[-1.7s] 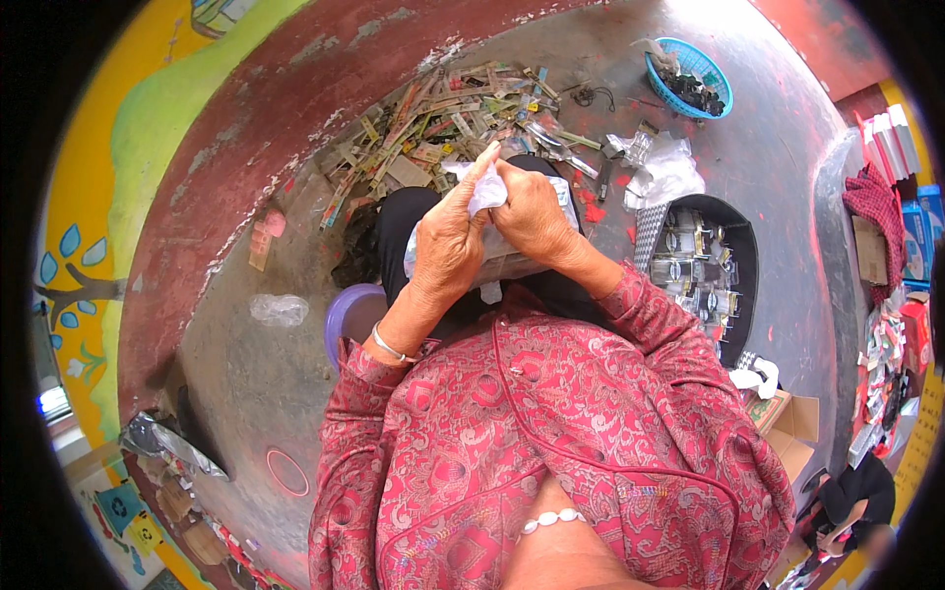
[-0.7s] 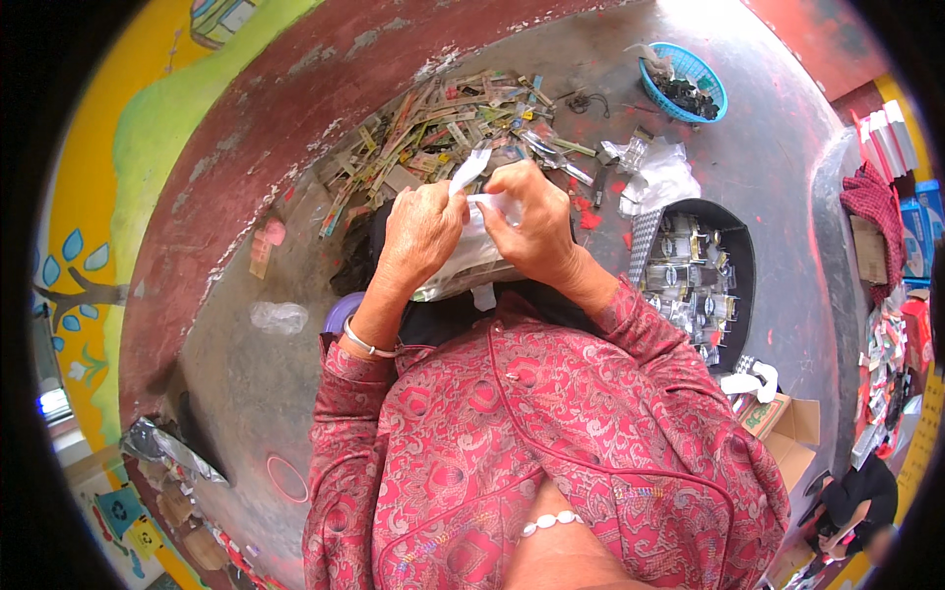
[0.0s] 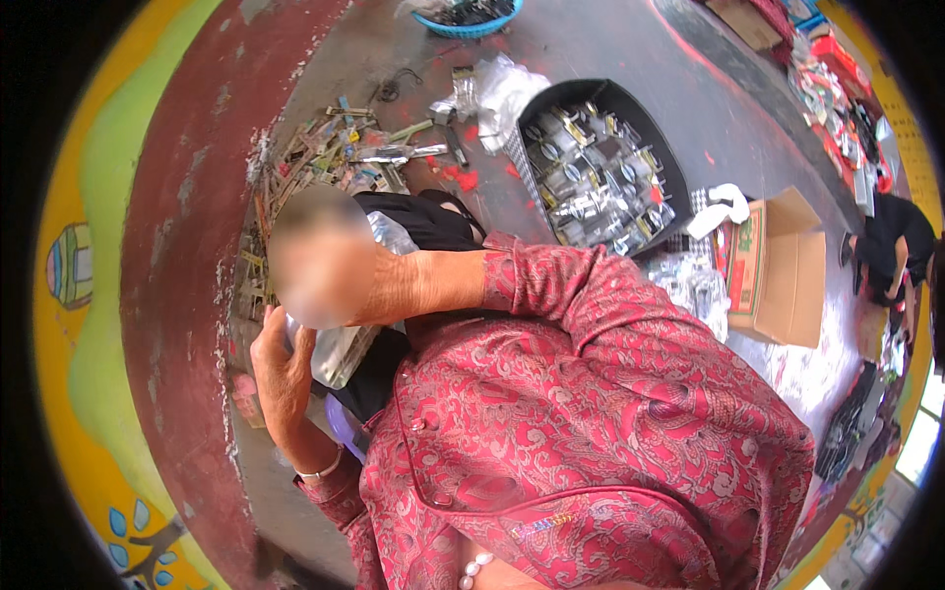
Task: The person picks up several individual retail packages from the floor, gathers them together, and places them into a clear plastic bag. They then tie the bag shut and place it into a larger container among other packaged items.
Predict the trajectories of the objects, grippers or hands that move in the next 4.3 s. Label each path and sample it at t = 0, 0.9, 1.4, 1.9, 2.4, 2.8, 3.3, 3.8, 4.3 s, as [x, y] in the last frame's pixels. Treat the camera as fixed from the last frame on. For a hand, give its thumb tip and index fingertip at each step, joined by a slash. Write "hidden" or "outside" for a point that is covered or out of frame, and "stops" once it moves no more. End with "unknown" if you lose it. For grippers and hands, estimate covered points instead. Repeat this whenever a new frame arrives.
clear plastic bag of packages: [351, 317] [346, 327] [334, 328] [360, 303] [340, 326] [312, 316] [361, 301] [363, 304] [376, 309]
left hand: [309, 316]/[305, 306] [312, 288]/[328, 282] [284, 276]/[302, 260] [299, 268]/[289, 245] [282, 295]/[284, 269] [260, 308]/[262, 286] [302, 293]/[301, 281] [325, 286]/[324, 265] [334, 272]/[345, 267]
right hand: [315, 302]/[310, 294] [314, 297]/[295, 287] [341, 299]/[327, 299] [414, 316]/[401, 321] [319, 280]/[325, 291] [321, 255]/[335, 274] [385, 263]/[393, 275] [359, 270]/[365, 278] [348, 249]/[331, 245]

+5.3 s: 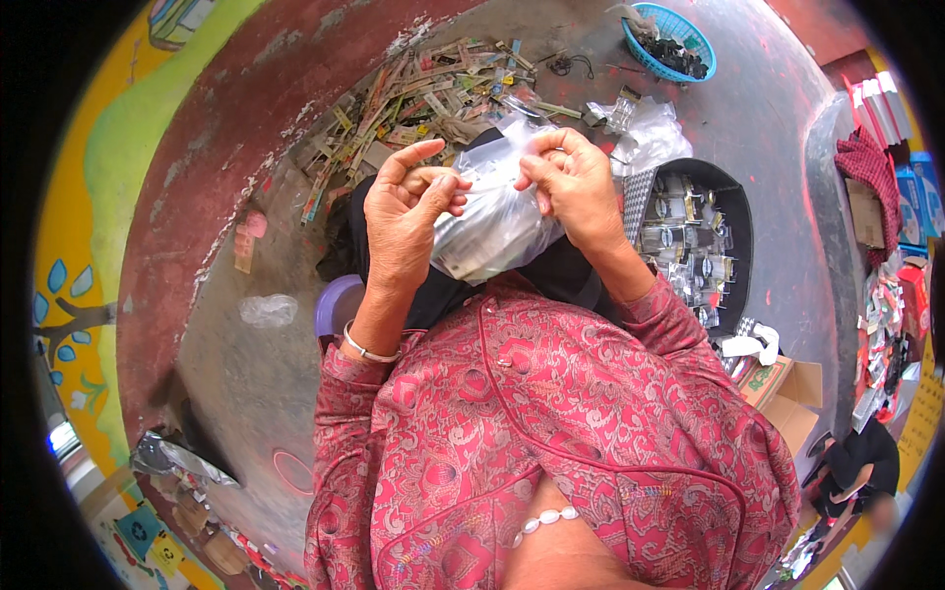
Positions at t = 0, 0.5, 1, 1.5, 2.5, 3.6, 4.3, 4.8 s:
clear plastic bag of packages: [496, 209] [497, 221] [519, 228] [521, 230] [519, 225] [527, 226] stops
left hand: [452, 174]/[439, 141] [486, 121]/[486, 91] [512, 180]/[506, 170] [514, 181]/[509, 185] [514, 186]/[512, 188] [527, 190]/[523, 185] [533, 188]/[532, 190] [535, 189]/[529, 196]
right hand: [526, 157]/[520, 146] [513, 179]/[510, 183] [518, 163]/[526, 163] [530, 186]/[541, 172] [536, 186]/[521, 166] [550, 186]/[551, 166] [552, 198]/[544, 177] [552, 195]/[544, 180]

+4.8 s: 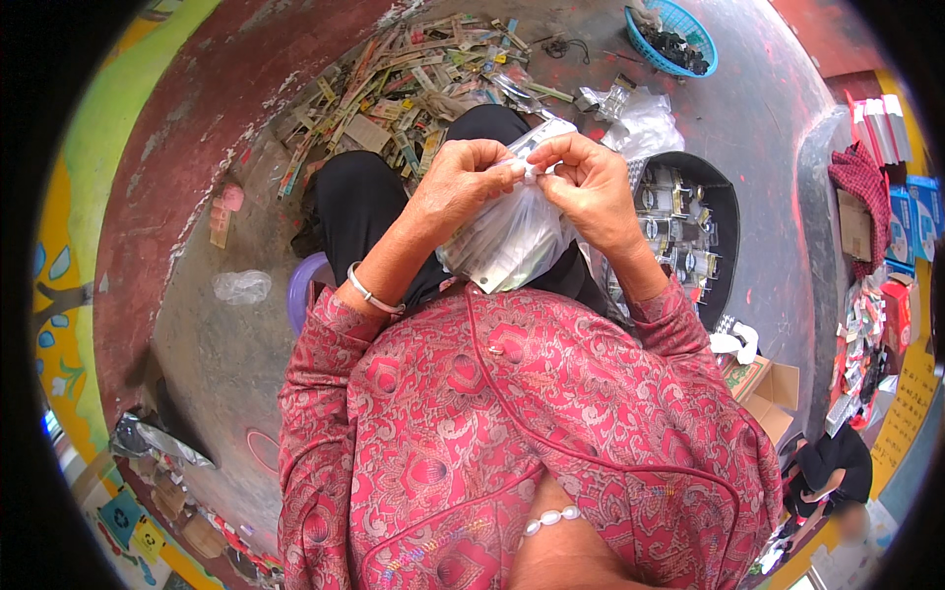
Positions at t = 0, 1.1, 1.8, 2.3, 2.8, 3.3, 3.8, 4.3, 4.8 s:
clear plastic bag of packages: [514, 218] [514, 210] [515, 207] [553, 199] [564, 205] [641, 203] [671, 259] [673, 337] [636, 375]
left hand: [522, 173]/[515, 180] [513, 162]/[511, 164] [480, 157]/[482, 123] [486, 195]/[473, 161] [498, 209]/[495, 157] [586, 176]/[597, 124] [673, 218]/[679, 193] [668, 189]/[655, 199] [507, 59]/[517, 67]
right hand: [540, 180]/[533, 164] [554, 207]/[545, 197] [556, 209]/[546, 189] [493, 213]/[502, 174] [606, 193]/[629, 172] [622, 250]/[706, 221] [662, 283]/[719, 249] [652, 369]/[681, 349] [596, 392]/[636, 386]

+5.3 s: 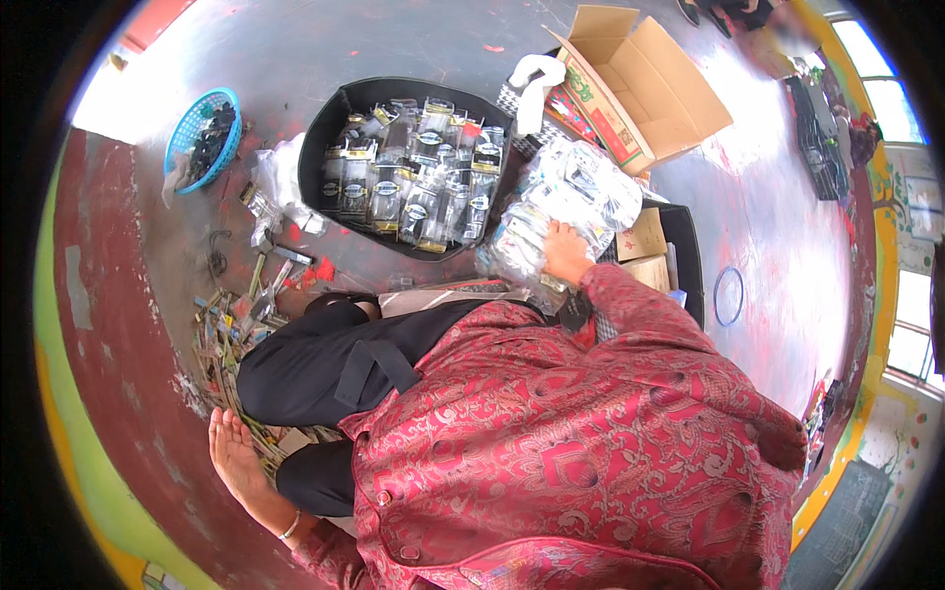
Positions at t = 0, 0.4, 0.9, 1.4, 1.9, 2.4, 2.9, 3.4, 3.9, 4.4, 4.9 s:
clear plastic bag of packages: [561, 206] [558, 228] stops
black checkered bin of clear packages: [406, 167] [406, 167] [420, 166] [412, 167] [350, 166] stops
checkered basket with colorful packets and white cloth: [549, 111] [549, 111] [549, 111] [549, 111] [549, 111] [549, 111] [548, 117] [549, 117] [567, 100] [539, 97] [539, 97]
open cardboard box: [642, 88] [642, 88] [642, 88] [642, 88] [642, 88] [642, 88] [641, 90] [630, 84] [640, 72] [617, 69] [617, 69]
left hand: [216, 427]/[217, 407] [242, 428]/[245, 413] [254, 427]/[260, 417] [260, 426]/[267, 412] [238, 430]/[247, 416] [228, 436]/[232, 418] [243, 454]/[248, 443] [238, 423]/[245, 414] [218, 413]/[225, 405] [224, 402]/[231, 394] [235, 421]/[240, 409]
right hand: [545, 266]/[558, 226] [518, 216]/[530, 201] [501, 180]/[502, 184] [483, 208]/[480, 195] [395, 193]/[402, 192] [609, 150]/[602, 155] [553, 129]/[540, 138] [546, 111]/[540, 115] [555, 79]/[551, 71] [500, 89]/[505, 93] [583, 229]/[596, 199]

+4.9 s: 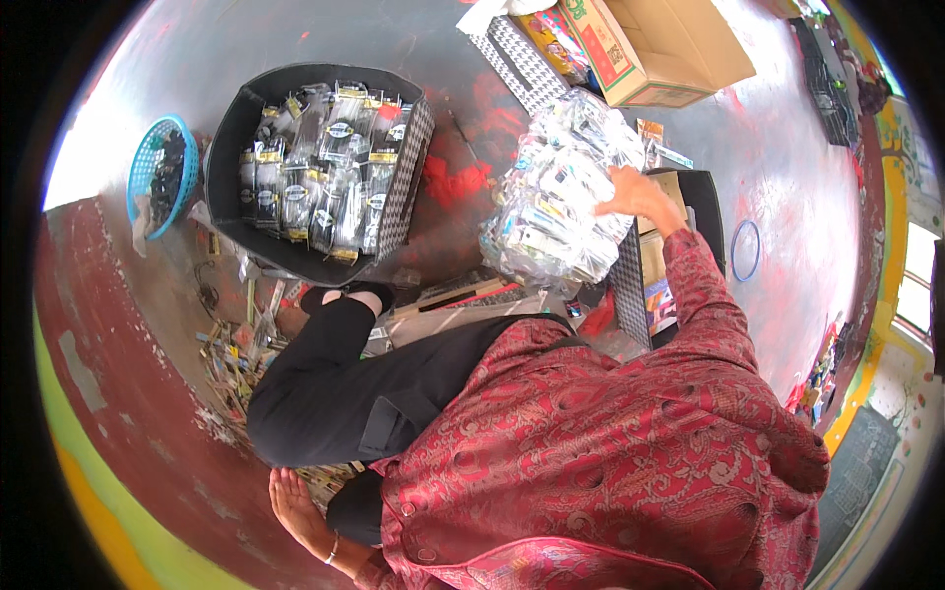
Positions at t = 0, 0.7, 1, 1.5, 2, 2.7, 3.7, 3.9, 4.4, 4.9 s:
crumpled gray rag: hidden hidden [287, 404] [287, 404] [287, 404] [265, 405] [307, 516] [305, 516] hidden hidden
left hand: [274, 485]/[274, 468] [308, 502]/[303, 486] [305, 531]/[300, 517] [318, 570]/[307, 559] [290, 550]/[283, 538] [305, 555]/[299, 540] [302, 517]/[289, 500] [300, 525]/[283, 502] [310, 542]/[305, 533] [308, 542]/[308, 538]
right hand: [594, 211]/[606, 171] [583, 210]/[582, 147] [526, 163]/[506, 109] [278, 276]/[241, 258] [232, 445]/[226, 427] [265, 401]/[268, 397] [317, 514]/[289, 527] [311, 504]/[291, 524] [253, 420]/[256, 407] [296, 393]/[291, 409]

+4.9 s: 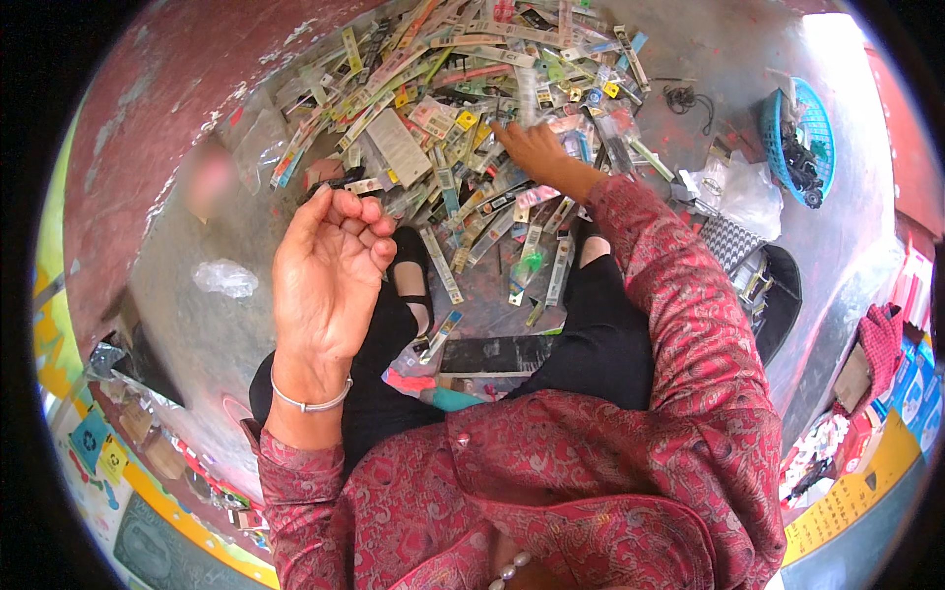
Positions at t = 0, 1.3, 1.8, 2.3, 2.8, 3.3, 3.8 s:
crumpled gray rag: hidden [598, 161] [621, 157] hidden hidden hidden [633, 299]
long pink retail package: hidden hidden hidden hidden hidden [502, 97] [477, 177]
long blue retail package: hidden hidden hidden hidden hidden [587, 71] [582, 111]
left hand: [319, 189]/[344, 208] [370, 188]/[393, 185] [386, 203]/[400, 200] [429, 183]/[439, 188] [416, 210]/[427, 209] [417, 163]/[430, 168] [442, 199]/[407, 148]
right hand: [521, 150]/[499, 127] [574, 139]/[579, 131] [605, 139]/[614, 141] [609, 130]/[624, 119] [579, 136]/[590, 135] [604, 130]/[605, 108] [589, 245]/[576, 195]

